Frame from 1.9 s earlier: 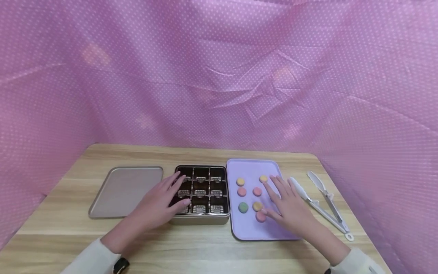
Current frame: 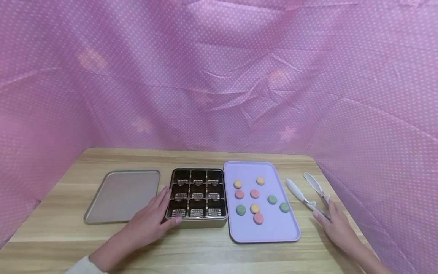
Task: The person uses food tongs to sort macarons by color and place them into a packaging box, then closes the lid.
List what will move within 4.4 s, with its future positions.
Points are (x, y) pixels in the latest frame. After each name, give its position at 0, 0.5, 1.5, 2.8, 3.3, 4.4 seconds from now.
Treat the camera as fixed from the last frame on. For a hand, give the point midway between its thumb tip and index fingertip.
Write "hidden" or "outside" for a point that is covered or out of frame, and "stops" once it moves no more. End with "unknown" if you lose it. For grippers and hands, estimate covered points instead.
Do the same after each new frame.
white food tongs: (318, 203) (319, 204) (319, 203) (324, 203) (319, 207) (305, 211)
right hand: (319, 204) (318, 209) (317, 209) (323, 206) (318, 209) (307, 214)

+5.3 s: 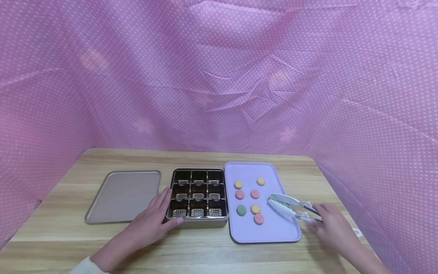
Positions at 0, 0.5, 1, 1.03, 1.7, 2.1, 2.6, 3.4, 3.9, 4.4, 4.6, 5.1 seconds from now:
white food tongs: (306, 211) (302, 206) (289, 203) (289, 203) (261, 200) (242, 199) (223, 204) (215, 205) (220, 202) (247, 202) (259, 204) (273, 213)
green macaron: (272, 199) (268, 193) (255, 190) (255, 190) (225, 191) (207, 194) (186, 202) (181, 207) (179, 213) stops
right hand: (307, 214) (302, 209) (291, 206) (290, 205) (262, 201) (244, 202) (223, 204) (216, 205) (221, 203) (251, 205) (261, 208) (274, 216)

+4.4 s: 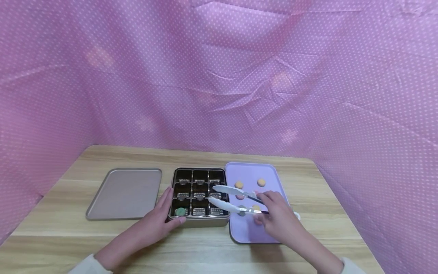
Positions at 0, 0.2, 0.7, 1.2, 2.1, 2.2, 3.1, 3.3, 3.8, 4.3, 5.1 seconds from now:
white food tongs: (248, 202) (260, 205) (273, 214) (278, 217) (278, 215) (278, 214) (270, 197) (261, 194) (239, 191) (219, 188) (214, 186)
green macaron: (242, 212) (242, 212) (242, 212) (242, 212) (243, 209) (243, 208) (233, 188) (224, 188) (203, 187) (186, 188) (182, 191)
right hand: (252, 205) (262, 208) (275, 216) (279, 219) (278, 216) (278, 216) (271, 198) (263, 196) (240, 192) (222, 189) (217, 187)

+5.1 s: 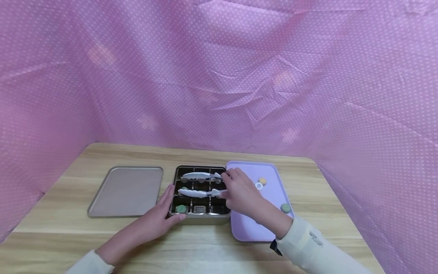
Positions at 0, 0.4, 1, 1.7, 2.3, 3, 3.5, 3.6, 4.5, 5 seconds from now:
white food tongs: (216, 185) (218, 185) (237, 188) (278, 196) (306, 211) (319, 219) (320, 219) (321, 219) (312, 215) (296, 204)
green macaron: (285, 208) (285, 208) (285, 208) (285, 208) (285, 208) (285, 208) (287, 208) (287, 208) (277, 204) (260, 193)
right hand: (219, 186) (221, 186) (240, 190) (279, 199) (306, 215) (319, 224) (322, 224) (322, 224) (312, 218) (296, 207)

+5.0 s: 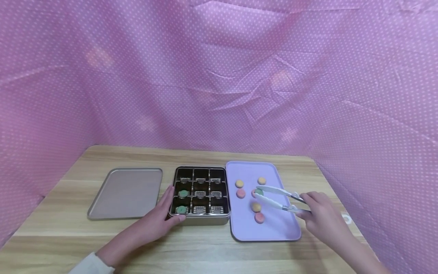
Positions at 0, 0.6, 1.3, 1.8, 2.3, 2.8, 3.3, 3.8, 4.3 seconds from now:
white food tongs: (294, 202) (269, 191) (232, 179) (216, 175) (211, 175) (212, 173) (226, 172) (248, 179) (271, 190)
green macaron: (259, 192) (234, 184) (201, 175) (187, 173) (183, 173) (184, 179) stops
right hand: (295, 205) (270, 194) (234, 182) (218, 176) (214, 176) (214, 176) (228, 176) (250, 183) (272, 194)

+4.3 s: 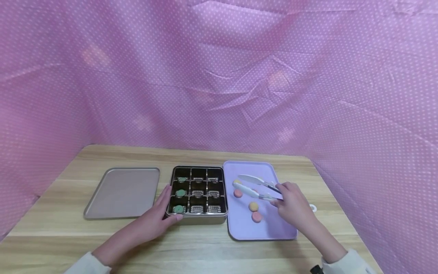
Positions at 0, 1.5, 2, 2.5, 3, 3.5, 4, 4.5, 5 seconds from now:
white food tongs: (269, 190) (286, 204) (284, 201) (280, 198) (269, 197) (255, 199) (243, 204) (239, 205) (239, 205)
pink macaron: hidden (253, 192) (251, 188) (245, 185) (233, 185) (217, 189) (204, 198) (199, 201) (196, 209)
right hand: (270, 194) (287, 207) (286, 204) (280, 200) (269, 200) (256, 202) (244, 207) (239, 207) (239, 207)

